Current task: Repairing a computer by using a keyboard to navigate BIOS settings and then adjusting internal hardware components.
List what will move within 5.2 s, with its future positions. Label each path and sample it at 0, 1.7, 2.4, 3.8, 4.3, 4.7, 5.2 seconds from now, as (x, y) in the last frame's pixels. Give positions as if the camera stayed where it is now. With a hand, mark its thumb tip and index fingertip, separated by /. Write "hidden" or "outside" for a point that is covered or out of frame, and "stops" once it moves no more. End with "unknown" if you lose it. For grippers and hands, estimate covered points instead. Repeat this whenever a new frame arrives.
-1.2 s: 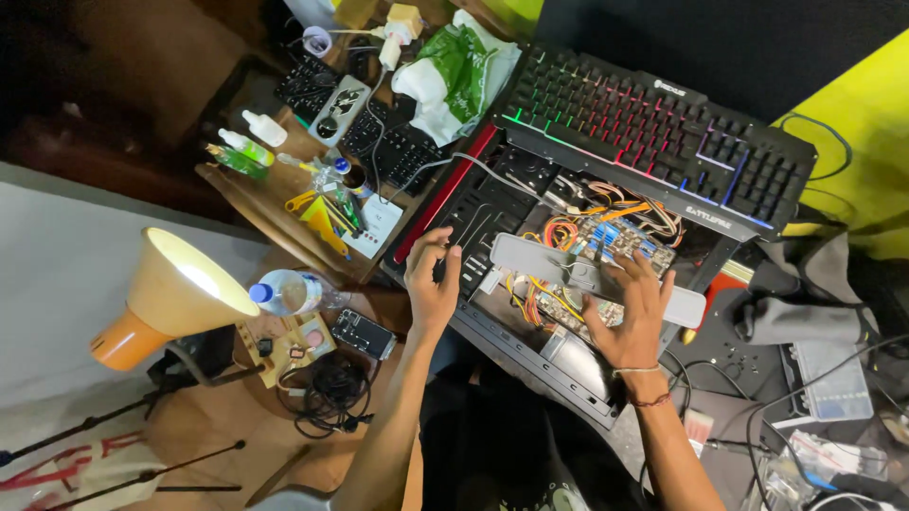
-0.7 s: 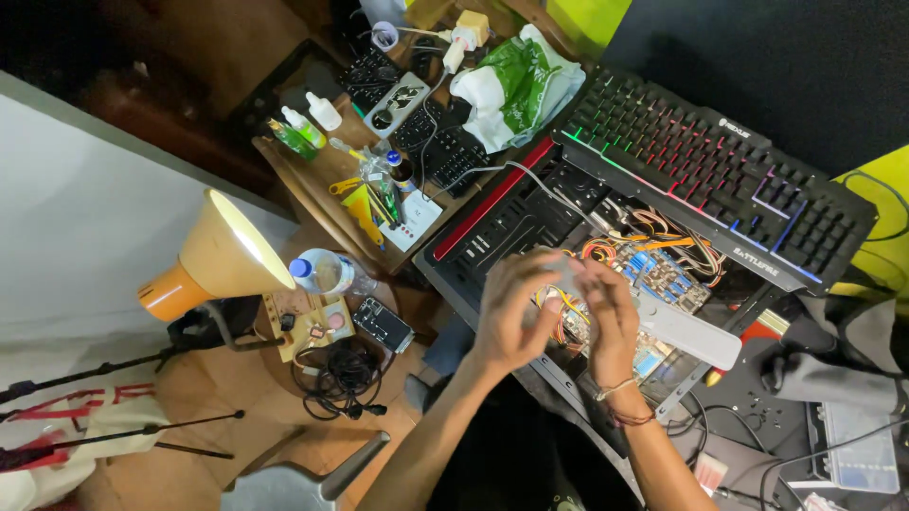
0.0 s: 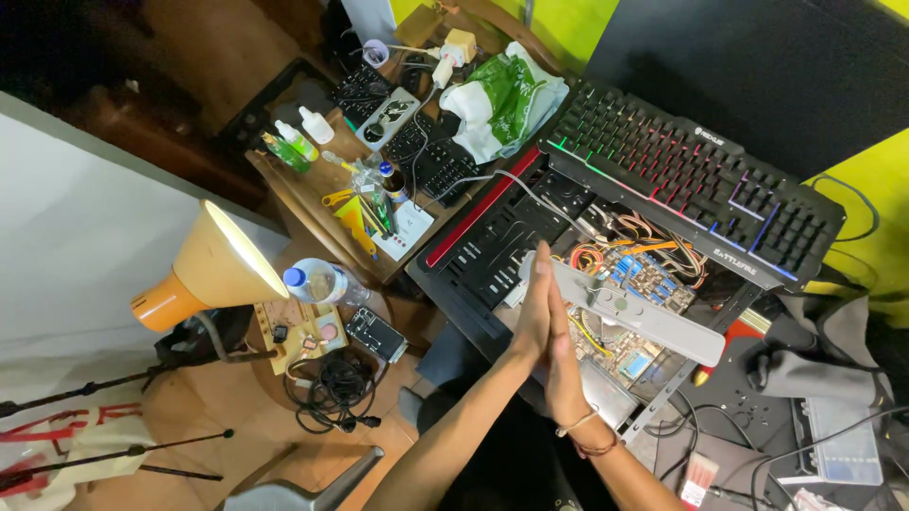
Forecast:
long flat grey plate: (622, 307) (622, 307) (608, 298) (608, 290) stops
left hand: (634, 333)/(634, 257) (635, 295)/(629, 274) (542, 293)/(540, 238) (512, 250)/(516, 253) (525, 276)/(522, 256) (521, 295)/(532, 242) (520, 289)/(531, 242)
right hand: (569, 335)/(551, 277) (625, 337)/(630, 284) (622, 326)/(647, 308) (662, 322)/(658, 318) (665, 322)/(677, 322) stops

